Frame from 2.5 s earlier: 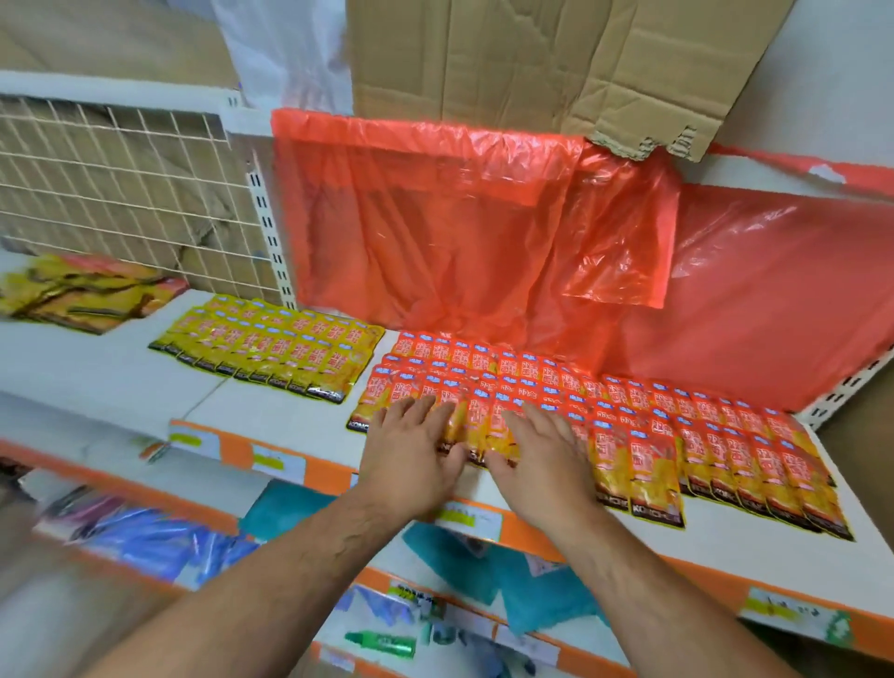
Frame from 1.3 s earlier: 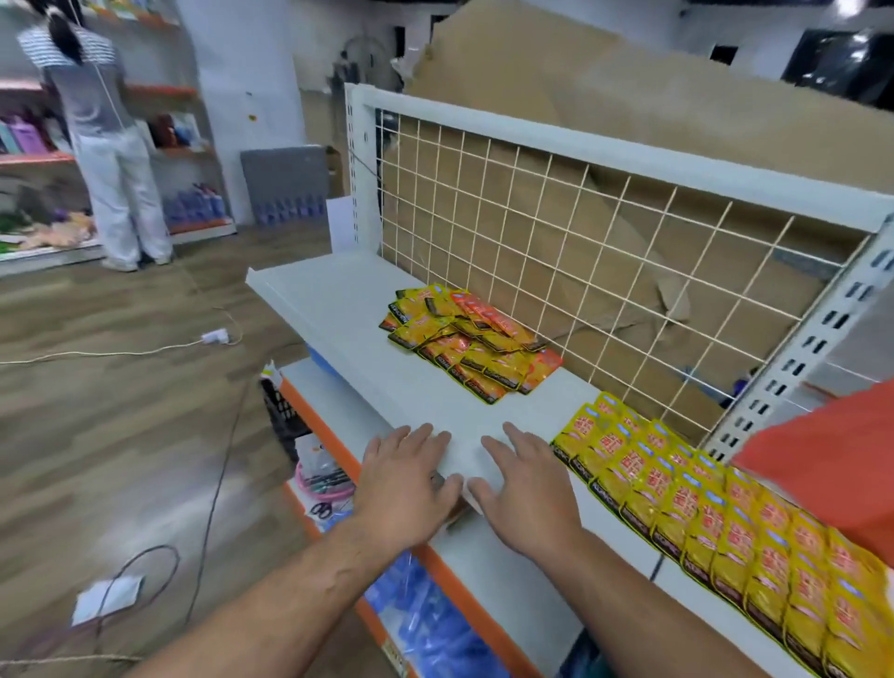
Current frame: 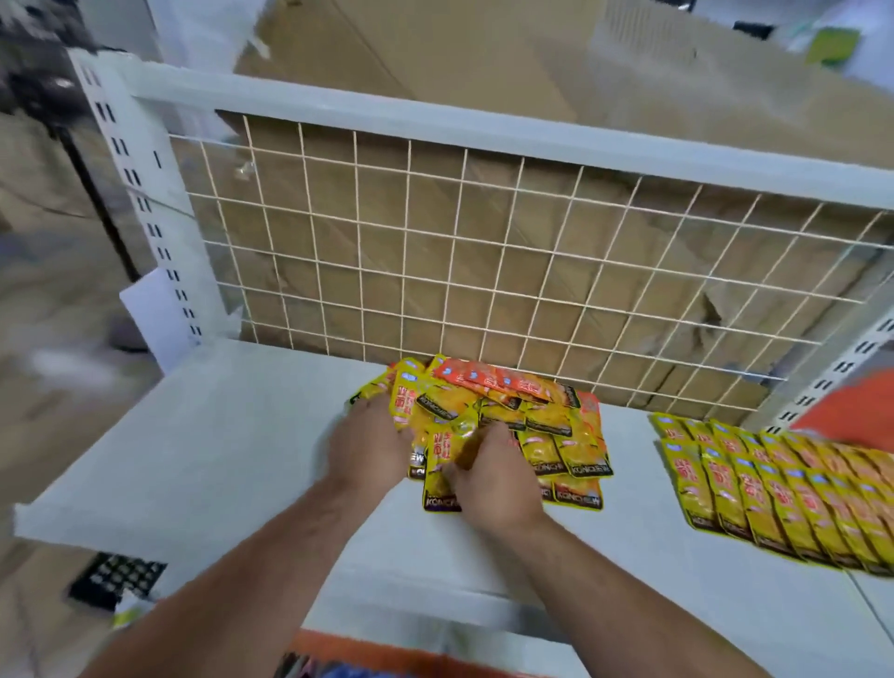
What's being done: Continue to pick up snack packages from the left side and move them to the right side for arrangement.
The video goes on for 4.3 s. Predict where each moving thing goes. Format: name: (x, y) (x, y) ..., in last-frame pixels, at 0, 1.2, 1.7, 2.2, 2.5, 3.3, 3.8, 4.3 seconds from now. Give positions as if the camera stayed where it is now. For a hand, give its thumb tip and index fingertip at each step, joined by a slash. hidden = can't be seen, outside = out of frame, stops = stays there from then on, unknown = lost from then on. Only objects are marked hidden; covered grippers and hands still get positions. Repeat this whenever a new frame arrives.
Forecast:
yellow snack packet: (411, 405) outside outside outside outside outside (752, 548) (711, 535)
yellow snack packet: (446, 461) outside outside outside outside outside (867, 575) (831, 571)
left hand: (408, 429)/(393, 411) outside outside outside outside outside (768, 581)/(780, 573) (719, 549)/(714, 546)
right hand: (444, 463)/(478, 445) outside outside outside outside outside (836, 571)/outside (814, 565)/(872, 589)

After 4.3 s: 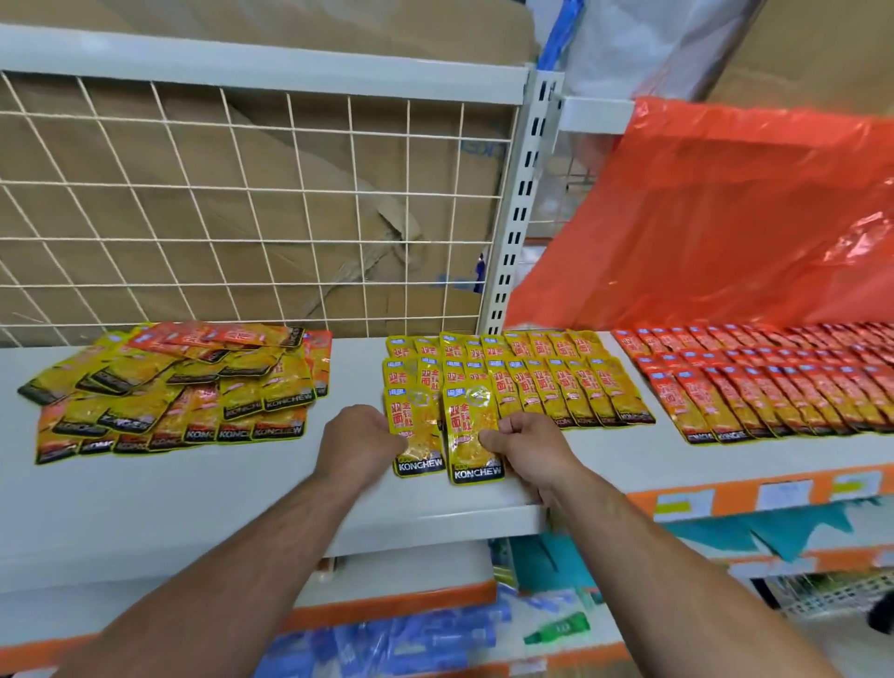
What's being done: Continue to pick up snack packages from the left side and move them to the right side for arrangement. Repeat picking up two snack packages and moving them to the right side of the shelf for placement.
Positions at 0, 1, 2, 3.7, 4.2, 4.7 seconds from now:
yellow snack packet: (472, 433) (449, 428) (436, 404) (437, 425) stops
yellow snack packet: hidden hidden hidden (192, 372) (179, 435) (262, 518)
yellow snack packet: hidden hidden hidden (245, 371) (234, 419) (322, 491)
left hand: (404, 441)/(392, 439) (399, 431)/(387, 421) (364, 463)/(355, 436) (182, 389)/(181, 354) (171, 452)/(174, 437) (268, 545)/(286, 525)
right hand: (477, 433)/(508, 440) (451, 428)/(478, 432) (423, 461)/(431, 452) (256, 382)/(263, 383) (257, 444)/(258, 446) (341, 510)/(364, 505)

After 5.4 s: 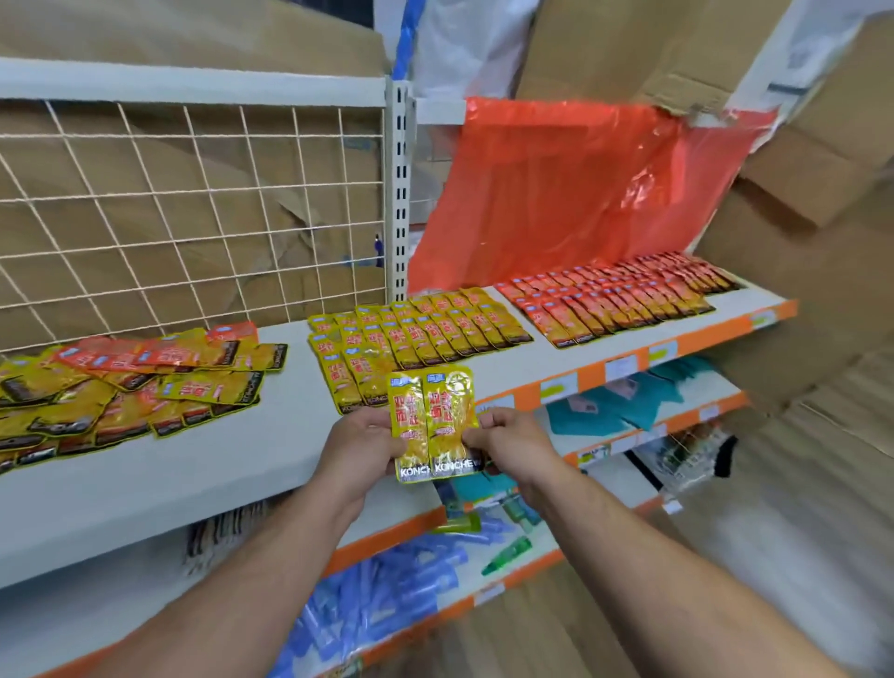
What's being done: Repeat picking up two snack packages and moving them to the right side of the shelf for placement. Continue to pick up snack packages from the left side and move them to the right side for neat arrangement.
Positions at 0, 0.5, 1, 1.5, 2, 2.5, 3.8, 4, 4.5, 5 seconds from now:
yellow snack packet: (409, 428) (433, 396) (408, 375) (403, 370) (404, 368) (389, 370) stops
yellow snack packet: (450, 422) (476, 388) (438, 367) (437, 372) (439, 370) (423, 363) (415, 354) stops
red snack packet: hidden hidden hidden hidden hidden hidden hidden hidden (113, 342) (95, 336)
left hand: (405, 449)/(405, 427) (428, 411)/(417, 399) (403, 384)/(390, 374) (387, 378)/(385, 371) (387, 368)/(377, 365) (375, 377)/(361, 364) (332, 411)/(304, 410) (281, 405)/(258, 400) (155, 358)/(146, 355) (153, 358)/(134, 361)
right hand: (461, 436)/(488, 434) (493, 395)/(502, 395) (456, 369)/(471, 366) (448, 372)/(474, 367) (451, 371)/(463, 368) (439, 362)/(455, 366) (370, 381)/(366, 375) (320, 379)/(316, 364) (184, 345)/(197, 337) (166, 361)/(184, 339)

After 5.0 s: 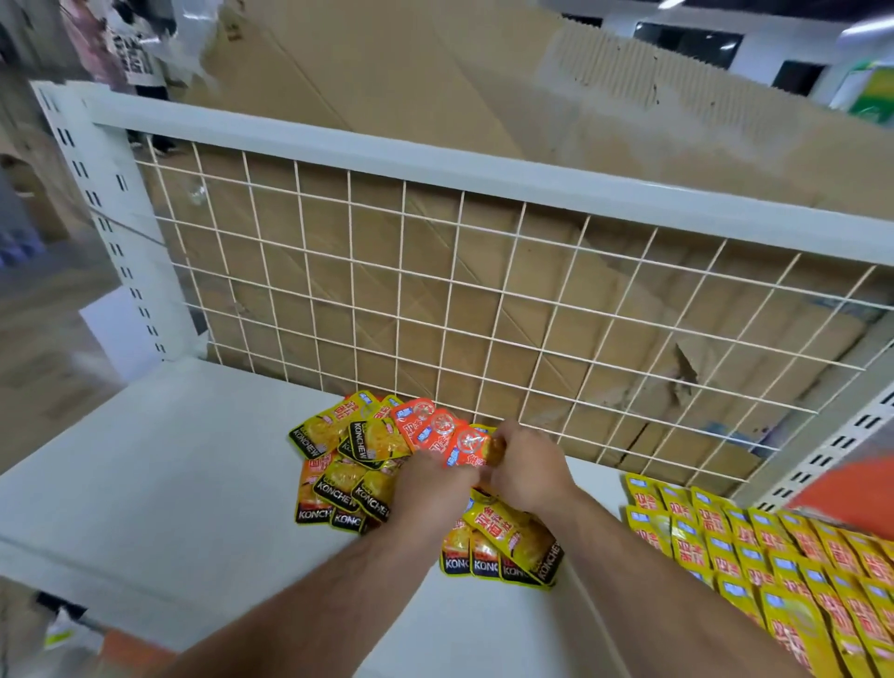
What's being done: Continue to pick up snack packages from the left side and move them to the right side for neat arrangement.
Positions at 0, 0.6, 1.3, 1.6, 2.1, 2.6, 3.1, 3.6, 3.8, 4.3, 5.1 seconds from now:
red snack packet: (439, 435) (492, 464) outside outside outside hidden hidden outside outside outside outside
red snack packet: (471, 449) (549, 489) outside outside outside hidden hidden outside outside outside outside
left hand: (471, 475)/(459, 479) (497, 486)/(506, 492) outside outside outside unknown
right hand: (472, 470)/(493, 447) (514, 480)/(514, 471) outside outside outside unknown

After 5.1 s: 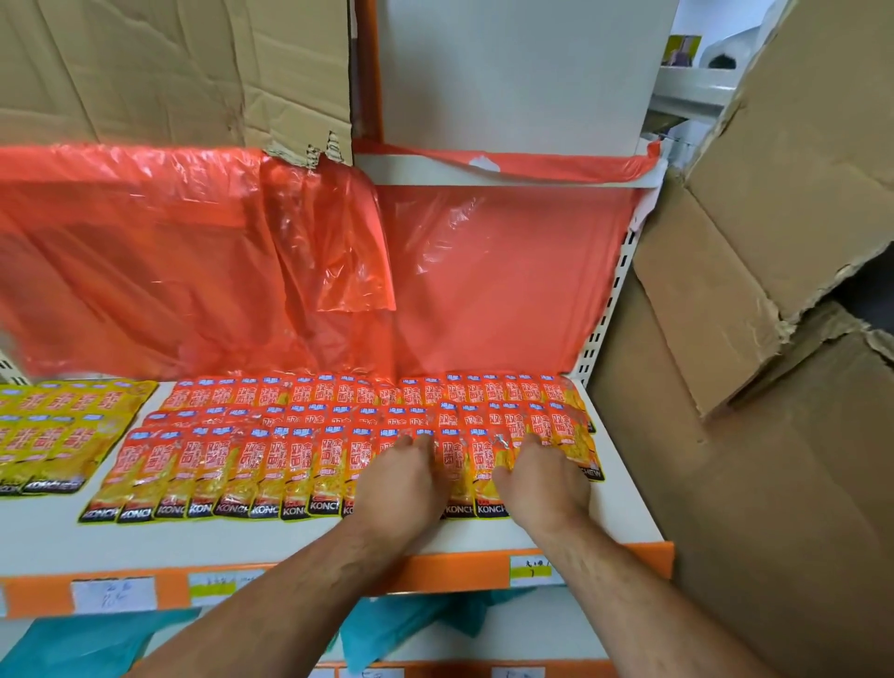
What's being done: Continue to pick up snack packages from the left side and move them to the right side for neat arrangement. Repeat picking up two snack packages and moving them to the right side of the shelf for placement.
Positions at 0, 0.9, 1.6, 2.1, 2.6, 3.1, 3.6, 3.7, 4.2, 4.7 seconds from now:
left hand: (437, 458)/(428, 455) (186, 574)/(166, 528) outside outside outside outside outside outside outside outside
right hand: (500, 457)/(523, 448) (218, 560)/(229, 489) outside outside outside outside outside outside outside outside

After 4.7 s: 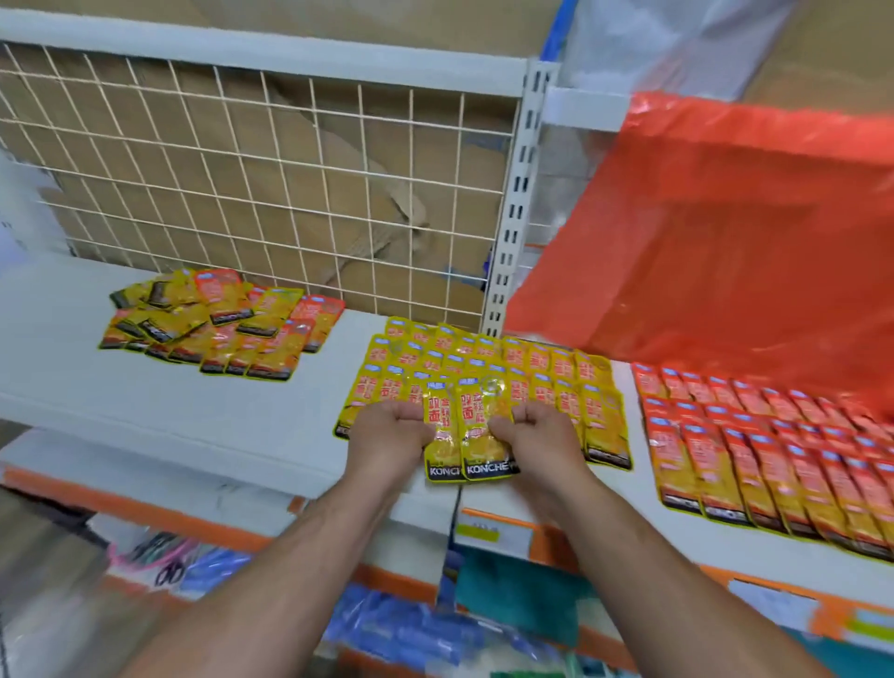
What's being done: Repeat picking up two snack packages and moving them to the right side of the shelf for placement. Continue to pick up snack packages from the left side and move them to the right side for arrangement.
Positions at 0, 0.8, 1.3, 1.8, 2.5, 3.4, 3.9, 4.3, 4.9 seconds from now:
yellow snack packet: (441, 431) (483, 426) stops
yellow snack packet: (486, 426) (535, 446) (518, 432) (516, 433) (509, 427) (520, 435) stops
red snack packet: hidden hidden hidden hidden hidden hidden (220, 329) (222, 327) (246, 341)
left hand: (437, 431)/(429, 417) (460, 412)/(457, 407) (466, 414)/(457, 384) (471, 426)/(468, 396) (472, 430)/(463, 387) (249, 385)/(244, 369) (247, 359)/(232, 345) (233, 362)/(237, 344) (227, 369)/(235, 357)
right hand: (486, 418)/(509, 425) (539, 436)/(578, 449) (524, 428)/(549, 438) (522, 423)/(542, 434) (511, 416)/(529, 412) (276, 390)/(286, 351) (253, 357)/(289, 341) (254, 367)/(298, 351) (269, 362)/(292, 364)

